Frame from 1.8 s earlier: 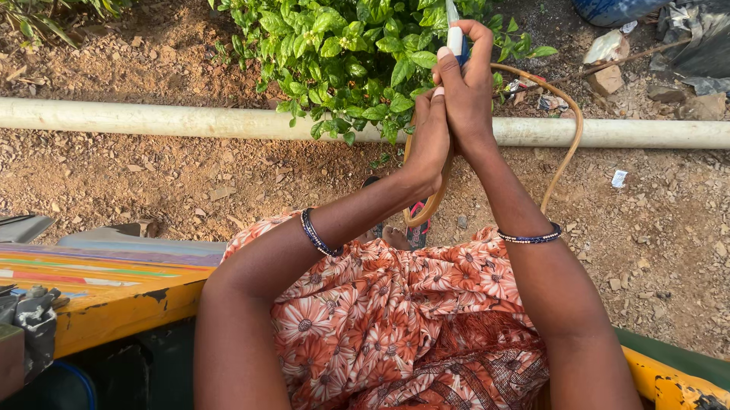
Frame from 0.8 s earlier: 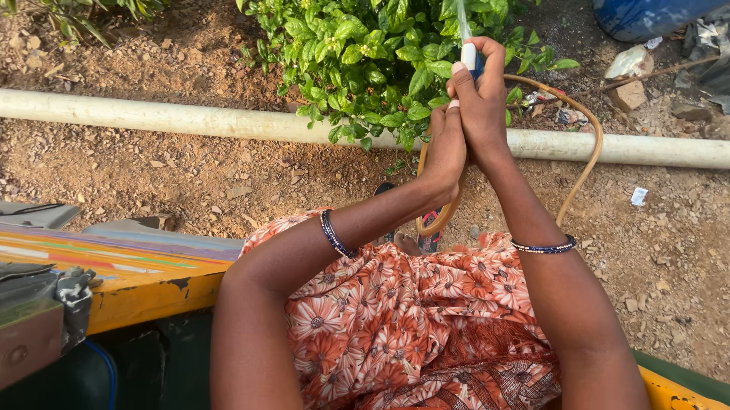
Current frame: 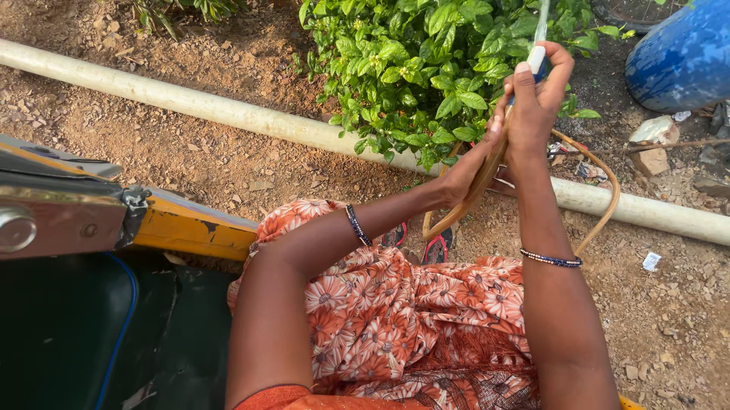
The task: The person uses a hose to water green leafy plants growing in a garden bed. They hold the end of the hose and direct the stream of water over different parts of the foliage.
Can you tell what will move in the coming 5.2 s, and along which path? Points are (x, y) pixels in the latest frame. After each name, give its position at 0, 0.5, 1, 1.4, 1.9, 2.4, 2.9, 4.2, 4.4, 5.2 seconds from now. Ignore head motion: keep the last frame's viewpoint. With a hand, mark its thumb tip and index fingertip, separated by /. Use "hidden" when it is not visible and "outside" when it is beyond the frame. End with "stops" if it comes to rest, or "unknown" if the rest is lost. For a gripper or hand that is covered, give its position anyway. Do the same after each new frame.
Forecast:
tan garden hose with white and blue tip: (481, 182) (473, 169) (431, 120) (363, 56) (323, 5) (322, 3) (326, 4) (339, 8) stops
left hand: (492, 128)/(518, 136) (458, 152)/(477, 195) (422, 125)/(456, 153) (350, 58)/(384, 89) (307, 8)/(342, 29) (311, 9)/(340, 24) (319, 14)/(348, 26) (332, 18)/(363, 31) (332, 19)/(363, 32) (333, 23)/(366, 19)
right hand: (522, 64)/(539, 50) (462, 87)/(468, 73) (385, 54)/(383, 42) outside outside outside outside outside outside outside

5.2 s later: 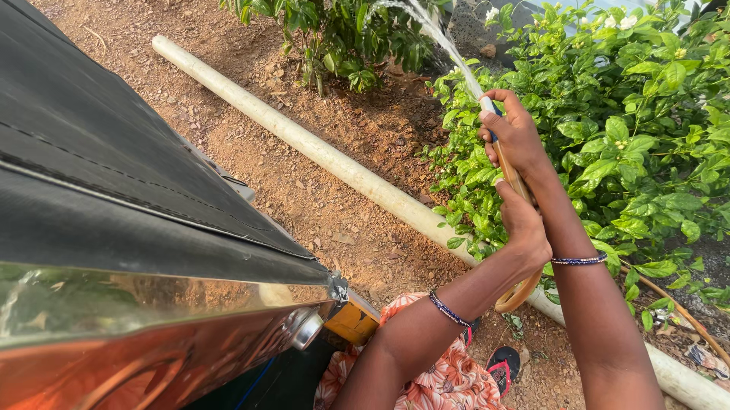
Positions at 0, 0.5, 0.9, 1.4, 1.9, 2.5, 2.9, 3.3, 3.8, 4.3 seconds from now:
right hand: (481, 114)/(482, 101) (487, 110)/(489, 95) (483, 111)/(484, 95) (480, 114)/(481, 99) (484, 114)/(486, 99) (504, 106)/(507, 93) (490, 113)/(493, 99) (484, 119)/(486, 106) (472, 131)/(471, 117) (484, 122)/(485, 110)

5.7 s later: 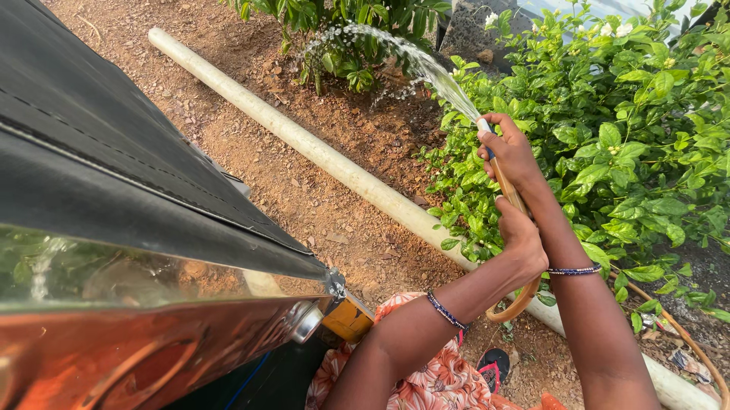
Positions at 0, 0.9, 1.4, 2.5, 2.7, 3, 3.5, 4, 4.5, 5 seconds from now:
right hand: (481, 133)/(479, 123) (489, 121)/(487, 110) (484, 125)/(479, 112) (466, 139)/(461, 134) (465, 143)/(460, 138) (470, 139)/(467, 130) (484, 124)/(483, 108) (489, 110)/(494, 94) (474, 124)/(476, 108) (484, 118)/(490, 102)

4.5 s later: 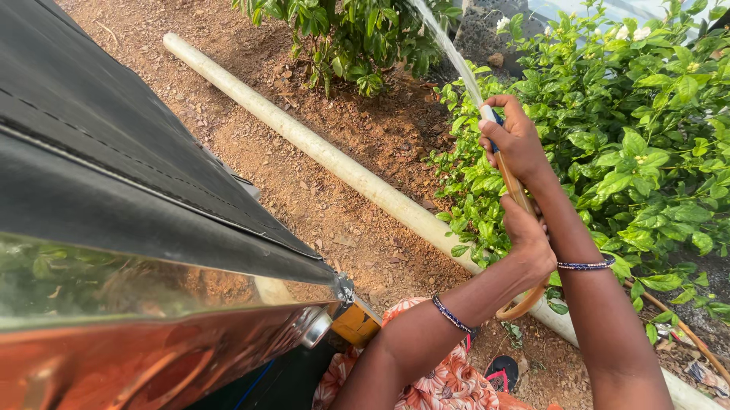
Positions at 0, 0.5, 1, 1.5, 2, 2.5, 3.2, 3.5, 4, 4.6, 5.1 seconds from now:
right hand: (481, 124)/(484, 108) (492, 118)/(498, 103) (508, 112)/(515, 99) (501, 119)/(507, 107) (497, 122)/(501, 110) (485, 128)/(488, 115) (492, 125)/(495, 113) (492, 124)/(497, 111) (489, 126)/(492, 114) (484, 132)/(488, 119) (472, 144)/(473, 132)

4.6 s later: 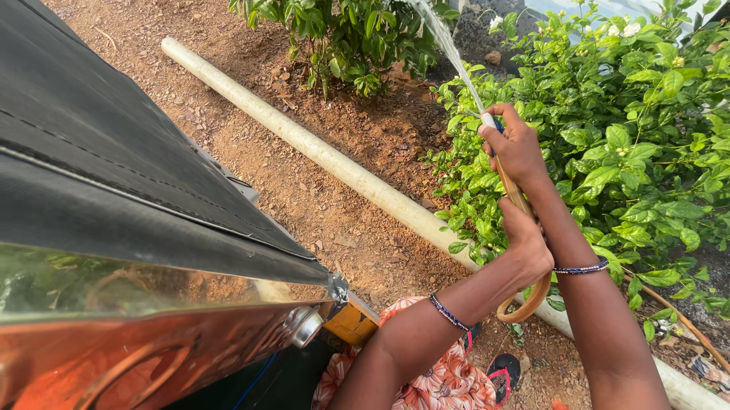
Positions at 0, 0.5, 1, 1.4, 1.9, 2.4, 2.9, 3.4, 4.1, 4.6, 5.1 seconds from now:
tan garden hose with white and blue tip: (512, 191) (508, 197) (506, 199) (506, 198) (510, 198) (516, 196) (529, 205) (535, 203) (532, 176) (527, 176) (546, 175)
left hand: (505, 198)/(533, 201) (504, 201)/(532, 198) (500, 203)/(527, 200) (503, 200)/(528, 203) (503, 201)/(528, 207) (511, 203)/(532, 216) (522, 209)/(541, 225) (529, 208)/(548, 229) (516, 180)/(543, 205) (512, 181)/(539, 206) (528, 180)/(556, 212)
right hand: (481, 130)/(484, 117) (469, 143)/(470, 131) (461, 149)/(461, 138) (465, 146)/(464, 134) (471, 142)/(473, 130) (488, 133)/(491, 125) (506, 133)/(510, 123) (517, 134)/(521, 126) (626, 201)/(668, 168) (399, 392)/(391, 360) outside/(336, 399)

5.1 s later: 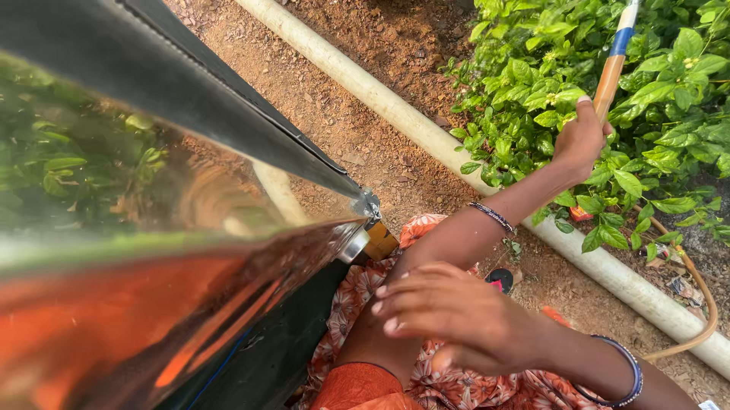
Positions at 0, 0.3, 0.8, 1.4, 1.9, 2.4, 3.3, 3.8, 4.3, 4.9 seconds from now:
tan garden hose with white and blue tip: (606, 91) (613, 93) (629, 120) (607, 172) (616, 186) (645, 200) (627, 214) (596, 195) (588, 179) (581, 176)
left hand: (583, 97)/(608, 136) (592, 101)/(613, 142) (599, 141)/(619, 181) (586, 184)/(607, 221) (591, 193)/(611, 231) (617, 202)/(638, 246) (608, 214)/(629, 246) (580, 204)/(602, 222) (566, 186)/(592, 209) (560, 181)/(586, 203)
right hand: (429, 366)/(393, 315) (348, 362)/(344, 315) (604, 182)/(638, 163) (363, 317)/(352, 301) (401, 283)/(379, 266) (693, 183)/(711, 183) (652, 129)/(651, 110) (596, 118)/(595, 106) (587, 103)/(578, 94) (579, 98)/(572, 93)

